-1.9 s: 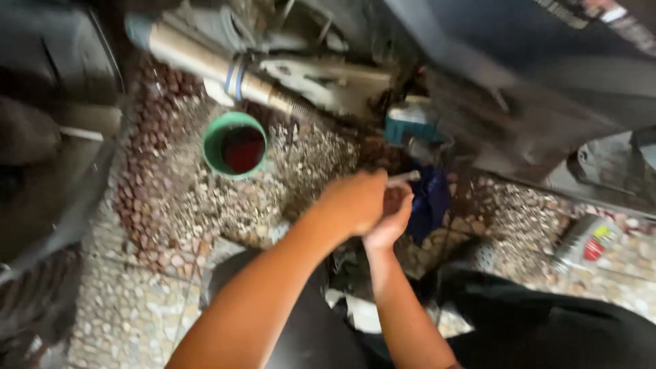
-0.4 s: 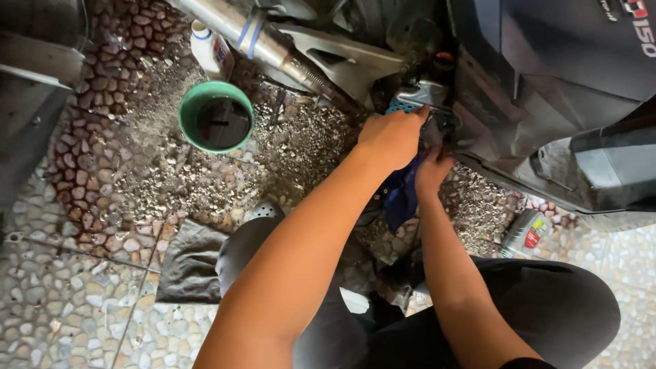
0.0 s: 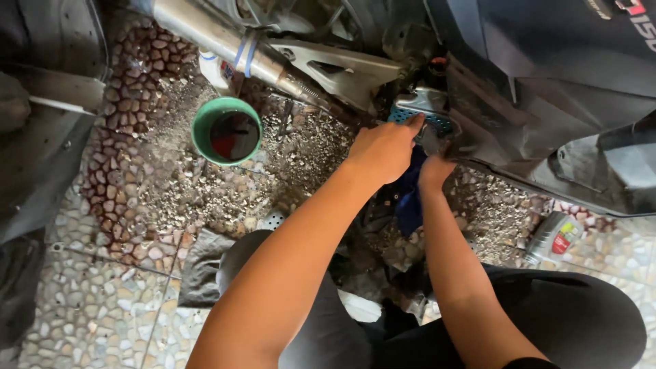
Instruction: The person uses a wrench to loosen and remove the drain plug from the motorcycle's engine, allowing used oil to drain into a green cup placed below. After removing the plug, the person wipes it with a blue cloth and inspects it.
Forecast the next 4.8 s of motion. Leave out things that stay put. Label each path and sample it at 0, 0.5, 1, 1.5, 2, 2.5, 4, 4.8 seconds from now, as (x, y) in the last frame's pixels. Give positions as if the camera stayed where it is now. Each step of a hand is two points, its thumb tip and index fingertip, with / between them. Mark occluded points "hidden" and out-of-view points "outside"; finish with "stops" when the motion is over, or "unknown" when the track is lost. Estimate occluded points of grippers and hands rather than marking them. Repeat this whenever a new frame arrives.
left hand: (409, 145)/(422, 114) (410, 145)/(421, 112) (413, 146)/(423, 115) (415, 148)/(425, 117) (422, 150)/(429, 120) (423, 152)/(434, 123) (420, 154)/(429, 121) (418, 154)/(427, 119)
right hand: (438, 145)/(446, 134) (442, 147)/(446, 144) (448, 146)/(447, 143) (450, 145)/(449, 142) (427, 152)/(427, 141) (426, 131)/(424, 119) (419, 144)/(412, 137) (442, 159)/(447, 154)

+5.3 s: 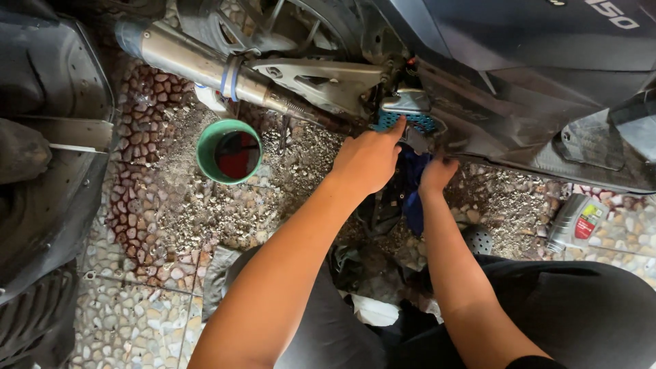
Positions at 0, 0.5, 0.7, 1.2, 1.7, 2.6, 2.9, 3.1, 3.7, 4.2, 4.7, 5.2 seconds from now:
right hand: (443, 145)/(444, 142) (413, 132)/(402, 124) (415, 134)/(404, 125) (431, 147)/(435, 140) (413, 141)/(404, 132) (427, 156)/(437, 140) (423, 155)/(431, 144) (431, 153)/(437, 154) (440, 140)/(441, 135) (442, 149)/(446, 144) (436, 145)/(442, 137) (418, 127)/(412, 121)

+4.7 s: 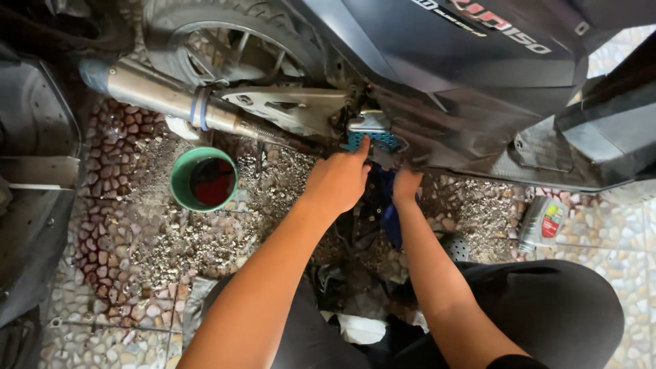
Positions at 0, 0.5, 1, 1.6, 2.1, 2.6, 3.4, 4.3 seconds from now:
right hand: (406, 156)/(411, 148) (385, 141)/(379, 137) (402, 162)/(399, 162) (407, 161)/(416, 154) (411, 159)/(421, 152) (409, 155)/(415, 151) (409, 154)/(417, 148) (389, 163)/(393, 151)

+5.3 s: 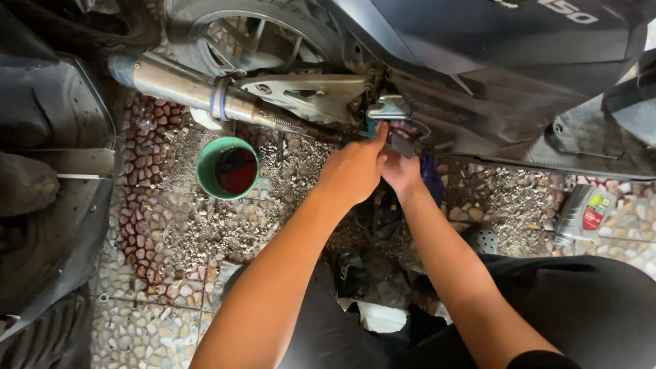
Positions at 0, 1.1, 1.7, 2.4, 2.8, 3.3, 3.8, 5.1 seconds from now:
right hand: (402, 133)/(392, 122) (434, 147)/(442, 142) (434, 151)/(439, 144) (424, 148)/(428, 143) (410, 132)/(404, 125) (426, 151)/(423, 149) (430, 149)/(436, 142) (428, 149)/(437, 141)

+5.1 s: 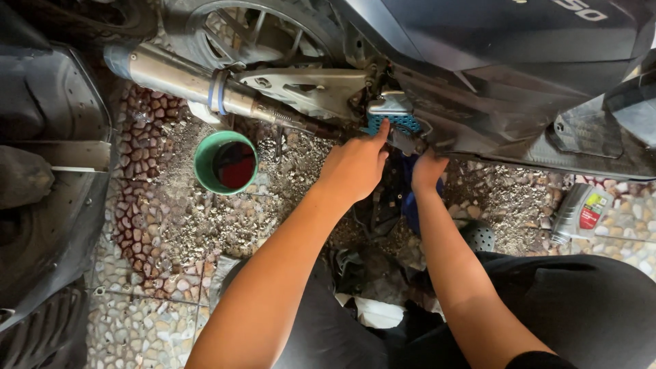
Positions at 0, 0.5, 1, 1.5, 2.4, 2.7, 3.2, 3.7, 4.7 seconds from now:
small metal socket wrench: hidden hidden hidden hidden hidden hidden (408, 191) (408, 205) (402, 220)
left hand: (385, 156)/(385, 119) (385, 156)/(386, 120) (385, 159)/(386, 120) (395, 150)/(400, 119) (398, 156)/(386, 137) (404, 151)/(394, 130) (394, 147)/(394, 113) (392, 154)/(395, 120) (371, 153)/(375, 112)
right hand: (433, 143)/(442, 136) (434, 146)/(440, 139) (416, 156)/(422, 142) (405, 150)/(420, 142) (404, 159)/(419, 145) (402, 173)/(406, 163) (411, 191)/(405, 198) (416, 211)/(413, 209) (408, 229)/(410, 222)

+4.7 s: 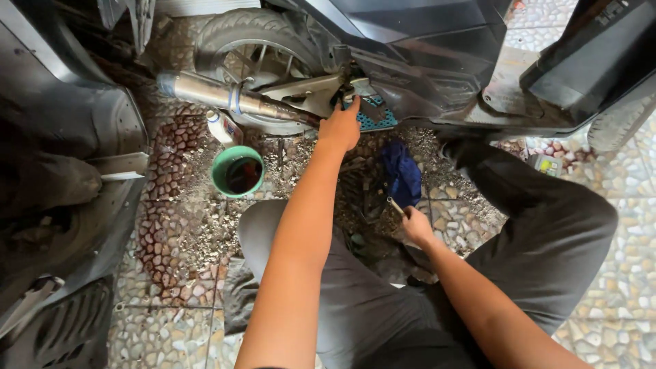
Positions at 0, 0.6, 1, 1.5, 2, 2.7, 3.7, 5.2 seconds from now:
small metal socket wrench: (397, 208) (411, 169) (413, 158) (417, 143) hidden hidden hidden hidden
left hand: (358, 124)/(356, 94) (353, 121)/(357, 108) (355, 119)/(353, 115) (357, 115)/(355, 118) (354, 118)/(354, 117) (354, 116)/(354, 115) (383, 107)/(372, 114) (381, 117)/(363, 105)
right hand: (403, 214)/(404, 210) (404, 172)/(408, 168) (394, 137)/(414, 120) (408, 137)/(414, 139) (403, 144)/(399, 143) (401, 119)/(382, 112) (415, 117)/(397, 102) (411, 141)/(403, 144)

